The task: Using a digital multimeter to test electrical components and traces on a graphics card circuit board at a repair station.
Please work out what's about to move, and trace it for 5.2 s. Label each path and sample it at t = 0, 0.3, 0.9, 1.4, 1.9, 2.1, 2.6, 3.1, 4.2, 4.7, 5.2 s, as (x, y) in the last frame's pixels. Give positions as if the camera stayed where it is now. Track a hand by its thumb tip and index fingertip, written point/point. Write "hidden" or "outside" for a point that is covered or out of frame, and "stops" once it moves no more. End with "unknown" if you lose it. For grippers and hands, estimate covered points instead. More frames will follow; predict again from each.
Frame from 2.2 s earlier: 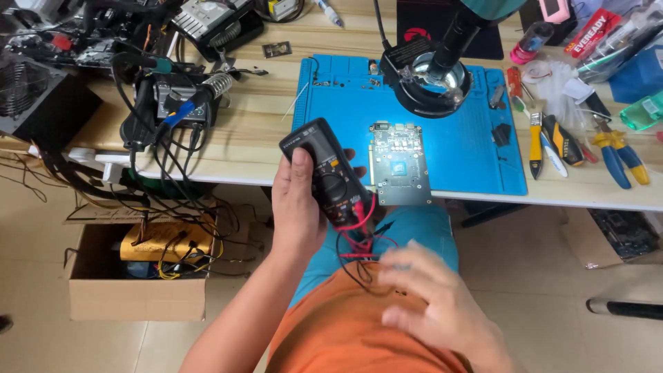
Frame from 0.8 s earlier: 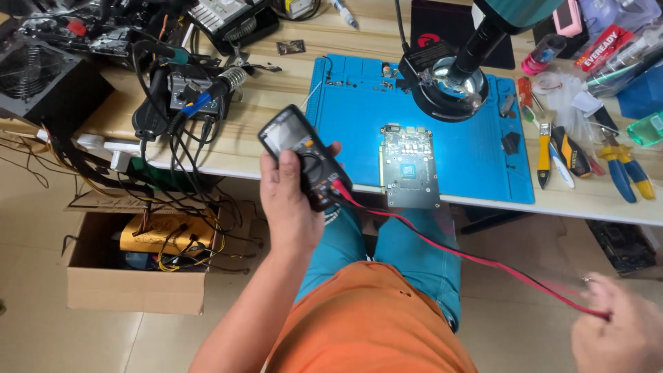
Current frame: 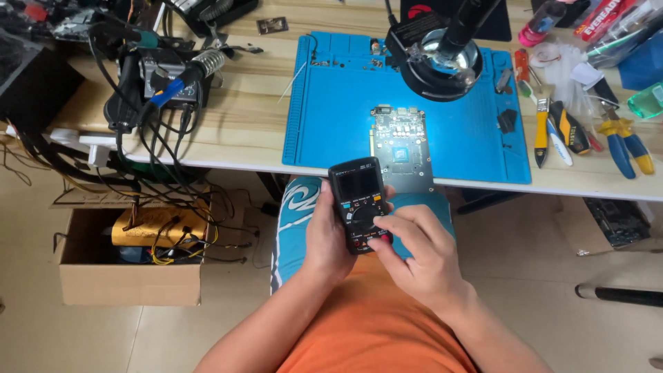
black digital multimeter: (360, 205) (365, 213) (365, 217) (364, 217) (362, 215) (362, 216) (350, 212) (338, 211) (352, 234) (262, 108) (265, 81)
left hand: (325, 183)/(370, 171) (331, 191)/(378, 186) (329, 200)/(380, 195) (327, 203)/(378, 197) (328, 211)/(373, 199) (328, 211)/(373, 196) (313, 195)/(334, 189) (329, 197)/(351, 177) (361, 249)/(343, 190) (294, 115)/(238, 78) (298, 93)/(249, 70)
right hand: (375, 237)/(380, 220) (371, 228)/(375, 221) (365, 231)/(375, 231) (365, 229)/(376, 233) (365, 230)/(375, 236) (370, 225)/(375, 236) (358, 254)/(378, 214) (359, 248)/(361, 222) (398, 252)/(392, 221) (461, 272)/(459, 263) unknown

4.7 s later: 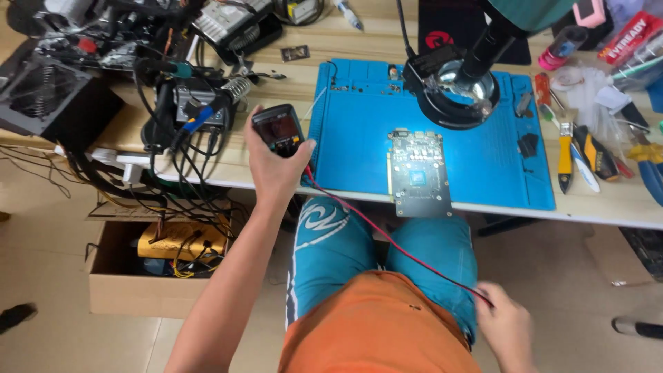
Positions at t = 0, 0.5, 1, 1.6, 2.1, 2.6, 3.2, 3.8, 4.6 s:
black digital multimeter: (282, 135) (285, 107) (290, 107) (288, 103) (288, 105) (291, 105) (290, 112) stops
red test probe with lead: hidden hidden hidden (514, 251) (454, 251) (445, 243) (429, 234) (409, 272) (516, 253)
black test probe with lead: hidden hidden hidden (511, 262) (456, 256) (451, 249) (437, 241) (409, 277) (309, 199)
left hand: (311, 141)/(260, 106) (316, 118)/(271, 97) (313, 118)/(275, 97) (307, 119)/(267, 91) (300, 120)/(267, 94) (305, 119)/(268, 93) (338, 199)/(329, 181) (398, 273)/(405, 250) (310, 198)/(308, 188)

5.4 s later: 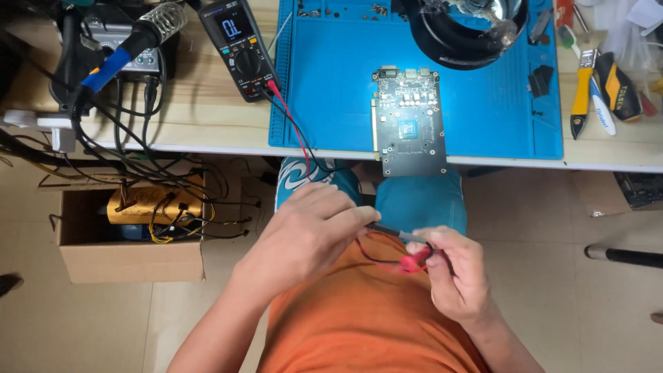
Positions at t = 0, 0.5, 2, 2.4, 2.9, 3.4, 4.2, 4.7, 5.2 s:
black digital multimeter: (239, 50) (239, 50) (248, 41) (316, 25) stops
red test probe with lead: (416, 259) hidden (497, 194) (455, 163) (452, 164) (483, 147) (480, 83) (463, 116) (480, 138)
black test probe with lead: (381, 228) (374, 210) (198, 29) (272, 13) (268, 26) (336, 82) (369, 72) (372, 69) (366, 58)
graphics card circuit board: (409, 122) (409, 122) (409, 122) (409, 122) (409, 122) (409, 122) (409, 122) (410, 122) (425, 122)
left hand: (366, 226)/(373, 218) (348, 211)/(359, 208) (226, 27)/(236, 17) (297, 8)/(308, 4) (289, 15)/(298, 7) (360, 73)/(364, 65) (386, 68)/(387, 60) (388, 70)/(386, 67) (383, 63)/(378, 72)
right hand: (433, 256)/(426, 238) (522, 302)/(516, 265) (466, 203)/(491, 185) (422, 180)/(447, 160) (421, 179)/(443, 158) (465, 157)/(466, 128) (454, 70)/(451, 61) (434, 138)/(437, 107) (468, 156)/(461, 150)

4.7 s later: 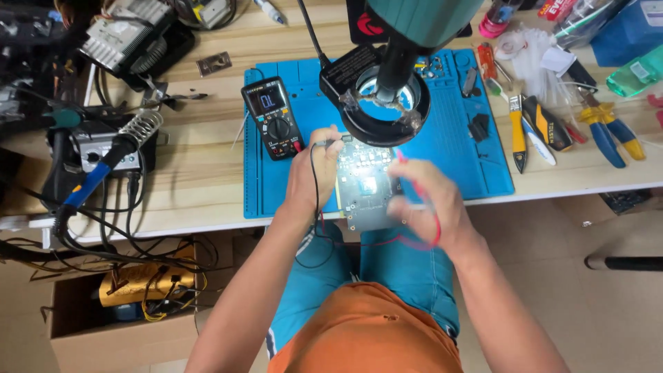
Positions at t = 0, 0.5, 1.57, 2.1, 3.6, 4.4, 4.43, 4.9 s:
red test probe with lead: (410, 176) (433, 189) (459, 162) (404, 209) (395, 202) stops
black test probe with lead: (328, 142) (322, 133) (315, 166) stops
graphics card circuit board: (369, 183) (385, 179) (389, 164) stops
left hand: (341, 142)/(341, 138) (337, 137)/(336, 142) (326, 163)/(332, 159) (326, 164)/(330, 160) stops
right hand: (388, 198)/(387, 169) (428, 206)/(419, 201) (450, 166)/(446, 137) (383, 202)/(381, 190) (374, 195)/(375, 191) (373, 196)/(372, 195) stops

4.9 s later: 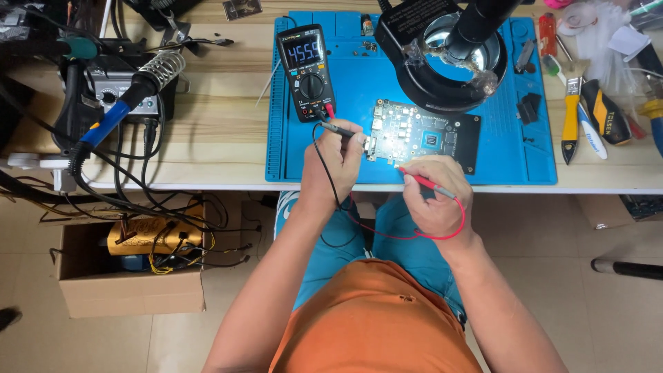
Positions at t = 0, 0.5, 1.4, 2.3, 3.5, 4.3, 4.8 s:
red test probe with lead: (426, 182) (426, 183) (426, 183) (412, 214) (238, 109) stops
black test probe with lead: (341, 131) (340, 131) (341, 130) (345, 145) (247, 120) (226, 121) (226, 121)
left hand: (358, 134)/(359, 131) (358, 135)/(359, 131) (358, 134)/(359, 131) (358, 145)/(365, 137) (228, 109)/(232, 93) (283, 108)/(268, 80) (319, 91)/(285, 43)
right hand: (404, 170)/(402, 168) (404, 170)/(402, 169) (406, 170)/(403, 169) (395, 210)/(389, 200) (444, 173)/(458, 127) (436, 176)/(452, 126) (436, 175)/(454, 129)

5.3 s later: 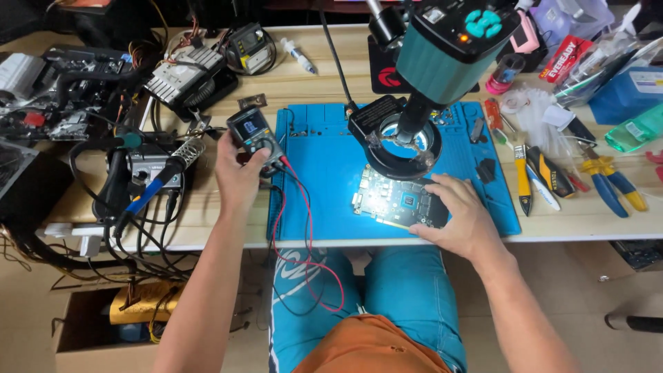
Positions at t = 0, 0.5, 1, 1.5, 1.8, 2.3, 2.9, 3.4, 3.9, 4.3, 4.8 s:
graphics card circuit board: (401, 200) (403, 200) (401, 202) (407, 208) (407, 209) (406, 210) (405, 211) (404, 209) (406, 208) (408, 211) (412, 214)
left hand: (266, 152)/(236, 130) (264, 159)/(227, 135) (362, 211)/(353, 181) (365, 211)/(364, 198) (365, 210)/(364, 198) (361, 210)/(363, 198) (359, 209)/(362, 198) (359, 208)/(364, 200) (160, 305)/(190, 296) (50, 115)/(59, 103) (145, 148)/(167, 129)
right hand: (415, 229)/(426, 189) (416, 231)/(427, 189) (417, 232)/(431, 191) (416, 242)/(440, 205) (414, 242)/(440, 207) (410, 244)/(436, 199) (409, 243)/(434, 202) (412, 241)/(433, 201) (415, 241)/(439, 203) (417, 244)/(440, 206) (420, 246)/(444, 206)

